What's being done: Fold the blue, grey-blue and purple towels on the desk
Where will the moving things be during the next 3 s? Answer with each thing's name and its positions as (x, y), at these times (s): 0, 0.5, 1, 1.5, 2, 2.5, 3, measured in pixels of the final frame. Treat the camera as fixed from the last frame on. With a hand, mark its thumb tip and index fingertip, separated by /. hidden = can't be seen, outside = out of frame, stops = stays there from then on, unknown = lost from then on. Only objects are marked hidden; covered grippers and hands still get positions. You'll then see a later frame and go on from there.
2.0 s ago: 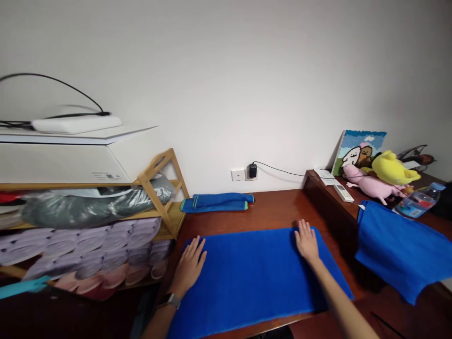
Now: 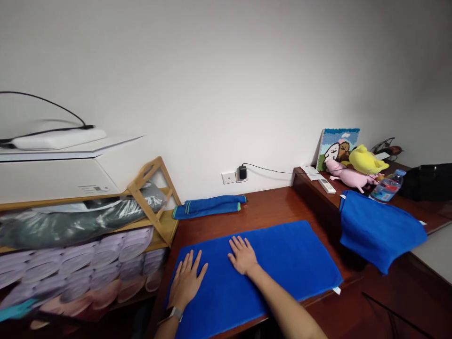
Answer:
left hand: (206, 264)/(199, 249) (203, 261)/(198, 250) (204, 257)/(200, 245) (202, 257)/(196, 244) (201, 264)/(200, 250) (187, 305)/(185, 283) (185, 303)/(182, 282)
right hand: (230, 252)/(231, 239) (299, 229)/(301, 221) (210, 258)/(211, 244) (301, 228)/(303, 220) (278, 234)/(278, 224) (262, 264)/(262, 249) (316, 254)/(315, 242)

